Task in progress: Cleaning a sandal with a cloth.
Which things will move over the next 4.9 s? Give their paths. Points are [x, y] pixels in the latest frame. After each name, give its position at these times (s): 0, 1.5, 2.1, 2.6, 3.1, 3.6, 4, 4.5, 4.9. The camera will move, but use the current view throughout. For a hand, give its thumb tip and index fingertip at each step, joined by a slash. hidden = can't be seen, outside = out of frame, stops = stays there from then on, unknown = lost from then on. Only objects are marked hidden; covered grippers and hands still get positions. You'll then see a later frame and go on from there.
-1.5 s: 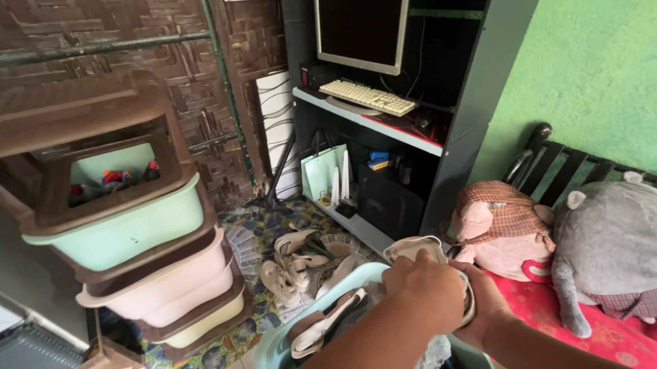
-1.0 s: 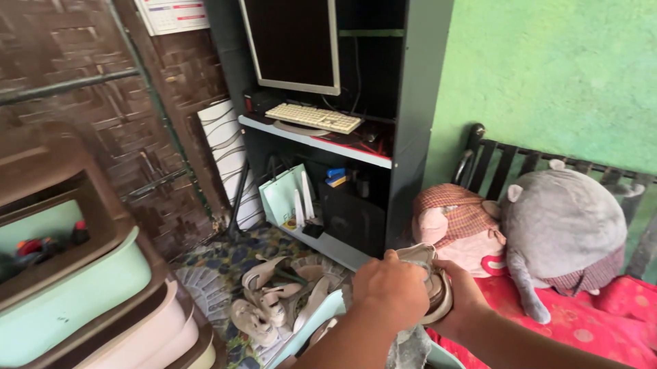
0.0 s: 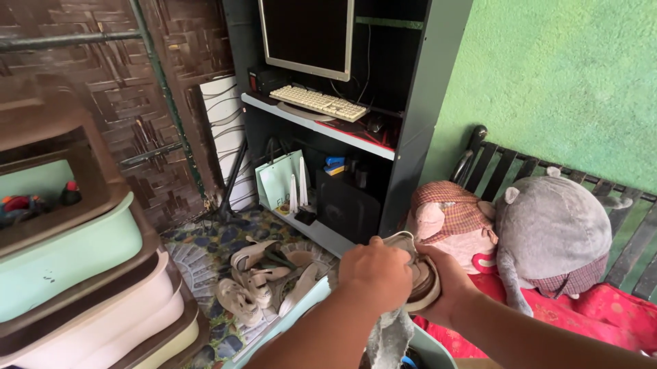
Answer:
beige strappy sandal: [418, 272] [408, 285] [377, 244] [363, 274] [348, 303] [389, 317] [390, 330] [390, 342] [394, 343]
gray cloth: [391, 333] [380, 342] [394, 339] [395, 326] outside outside [357, 364] outside outside
left hand: [405, 267]/[404, 269] [397, 282]/[386, 275] [420, 288]/[416, 274] [409, 263]/[403, 258] [404, 311]/[391, 296] [405, 323]/[404, 309] [360, 299]/[372, 290] [351, 329]/[370, 306] [367, 338]/[381, 316]
right hand: [419, 247]/[401, 256] [405, 261]/[389, 268] [412, 248]/[391, 258] [411, 233]/[383, 250] [402, 267]/[377, 285] [417, 282]/[379, 304] [412, 289]/[387, 307] [399, 311]/[384, 322] [403, 314]/[393, 327]

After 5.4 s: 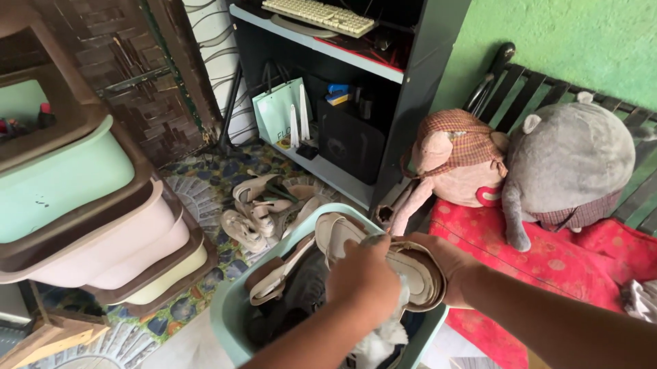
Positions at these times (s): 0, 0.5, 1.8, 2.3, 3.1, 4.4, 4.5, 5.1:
beige strappy sandal: [395, 264] [396, 275] [405, 307] [398, 290] [382, 269] [398, 289] [398, 288] [380, 234]
gray cloth: [382, 330] [369, 324] [371, 330] [335, 320] [327, 299] [371, 307] [369, 309] [361, 282]
left hand: [381, 266]/[382, 239] [379, 246]/[377, 249] [409, 294]/[383, 268] [375, 294]/[367, 262] [364, 254]/[356, 249] [384, 261]/[388, 243] [382, 262]/[382, 246] [359, 222]/[363, 204]
right hand: [403, 240]/[390, 252] [391, 249]/[383, 263] [396, 271]/[388, 278] [403, 264]/[391, 273] [383, 262]/[374, 240] [380, 259]/[384, 247] [381, 261]/[384, 247] [366, 227]/[366, 209]

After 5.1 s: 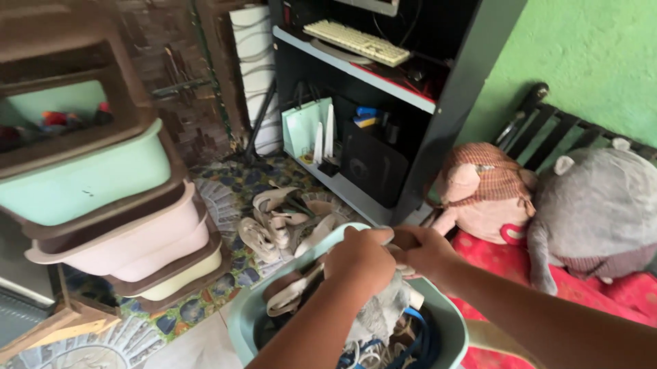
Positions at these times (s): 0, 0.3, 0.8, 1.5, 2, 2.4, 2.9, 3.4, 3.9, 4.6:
beige strappy sandal: [400, 261] [403, 244] [402, 230] [397, 236] [386, 218] [387, 216] [394, 216] [399, 220] [400, 217] [377, 167]
gray cloth: [380, 307] [392, 291] [403, 292] [372, 299] [382, 285] [376, 289] [386, 294] [400, 295] [396, 283] [364, 228]
left hand: [382, 248]/[387, 230] [392, 240]/[390, 218] [394, 238]/[392, 212] [381, 240]/[372, 219] [374, 234]/[369, 209] [374, 232]/[369, 205] [371, 235]/[365, 217] [379, 239]/[376, 219] [389, 221]/[392, 209] [361, 155]/[352, 149]
right hand: [388, 252]/[388, 235] [388, 236]/[385, 224] [392, 236]/[387, 219] [393, 237]/[379, 218] [379, 235]/[364, 212] [378, 232]/[365, 210] [377, 231]/[365, 206] [386, 241]/[371, 217] [386, 238]/[375, 220] [385, 182]/[366, 156]

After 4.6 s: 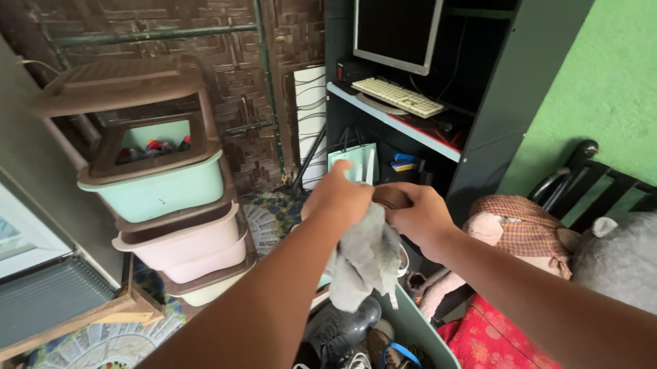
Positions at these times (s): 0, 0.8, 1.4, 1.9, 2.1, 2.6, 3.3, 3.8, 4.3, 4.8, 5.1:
beige strappy sandal: [388, 202] [422, 211] [413, 208] [409, 218] [406, 219] [406, 223] [395, 204] [407, 213] [394, 209] [378, 219] [384, 246]
gray cloth: [364, 254] [398, 265] [388, 267] [377, 275] [365, 271] [367, 281] [355, 251] [370, 263] [310, 257] [300, 246] [320, 239]
left hand: [368, 188]/[364, 182] [407, 194]/[401, 197] [394, 200]/[394, 197] [382, 202]/[383, 201] [377, 202]/[377, 202] [377, 208]/[379, 207] [359, 189]/[362, 188] [368, 192]/[364, 191] [309, 195]/[311, 204] [310, 185]/[315, 201] [345, 182]/[341, 186]
right hand: [393, 216]/[380, 191] [406, 218]/[400, 206] [398, 218]/[393, 200] [394, 224]/[392, 205] [393, 226]/[391, 204] [399, 235]/[395, 210] [386, 209]/[387, 186] [406, 216]/[402, 192] [449, 205]/[435, 175] [449, 237]/[436, 211] [429, 260]/[417, 244]

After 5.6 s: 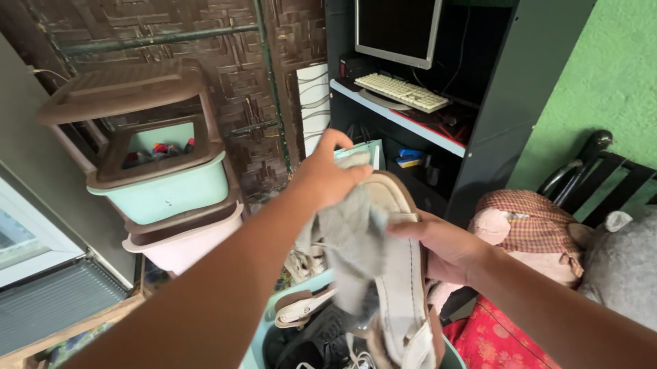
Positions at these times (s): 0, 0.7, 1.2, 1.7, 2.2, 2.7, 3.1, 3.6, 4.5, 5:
beige strappy sandal: [400, 272] [395, 266] [403, 272] [399, 266] [400, 259] [409, 258] [415, 251] [409, 244] [403, 250] [400, 251]
gray cloth: [347, 234] [367, 250] [359, 268] [358, 252] [363, 241] [367, 242] [340, 245] [338, 240] [331, 250] [323, 250]
left hand: [370, 174]/[350, 152] [400, 203]/[401, 193] [403, 214]/[413, 208] [392, 198]/[410, 191] [389, 186]/[406, 174] [389, 185]/[402, 172] [355, 184]/[367, 169] [415, 232]/[425, 223] [400, 235]/[420, 224] [398, 231]/[412, 219]
right hand: [389, 229]/[373, 219] [428, 168]/[375, 195] [422, 177]/[374, 204] [425, 172]/[377, 197] [429, 160]/[380, 182] [438, 163]/[389, 186] [458, 156]/[394, 180] [455, 158]/[402, 169] [444, 158]/[394, 168] [439, 158]/[387, 172]

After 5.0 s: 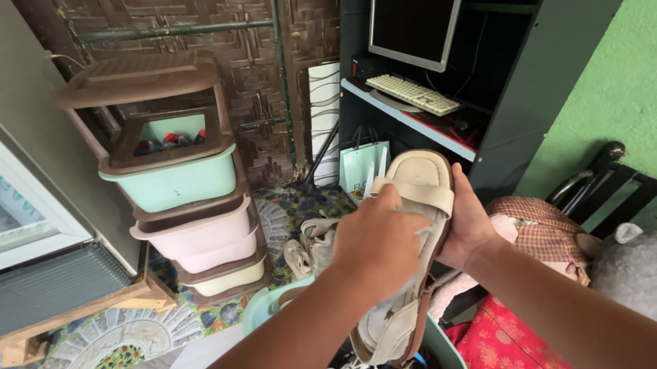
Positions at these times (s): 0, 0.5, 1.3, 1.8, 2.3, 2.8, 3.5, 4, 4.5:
beige strappy sandal: [411, 256] [414, 265] [410, 266] [408, 269] [396, 268] [390, 265] [406, 237] [399, 241] [395, 235]
gray cloth: [334, 251] [342, 274] [344, 270] [408, 290] [336, 287] [327, 262] [332, 234] [328, 243] [316, 222]
left hand: [410, 236]/[425, 224] [424, 257]/[431, 238] [421, 241]/[424, 226] [413, 235]/[415, 220] [420, 242]/[412, 234] [395, 255]/[405, 242] [407, 209]/[401, 208] [408, 219]/[402, 217] [387, 207]/[385, 205]
right hand: [455, 165]/[401, 176] [460, 175]/[402, 190] [459, 173]/[399, 190] [448, 178]/[393, 194] [429, 190]/[383, 202] [424, 187]/[382, 198] [442, 159]/[394, 169] [439, 163]/[392, 173] [435, 156]/[387, 165]

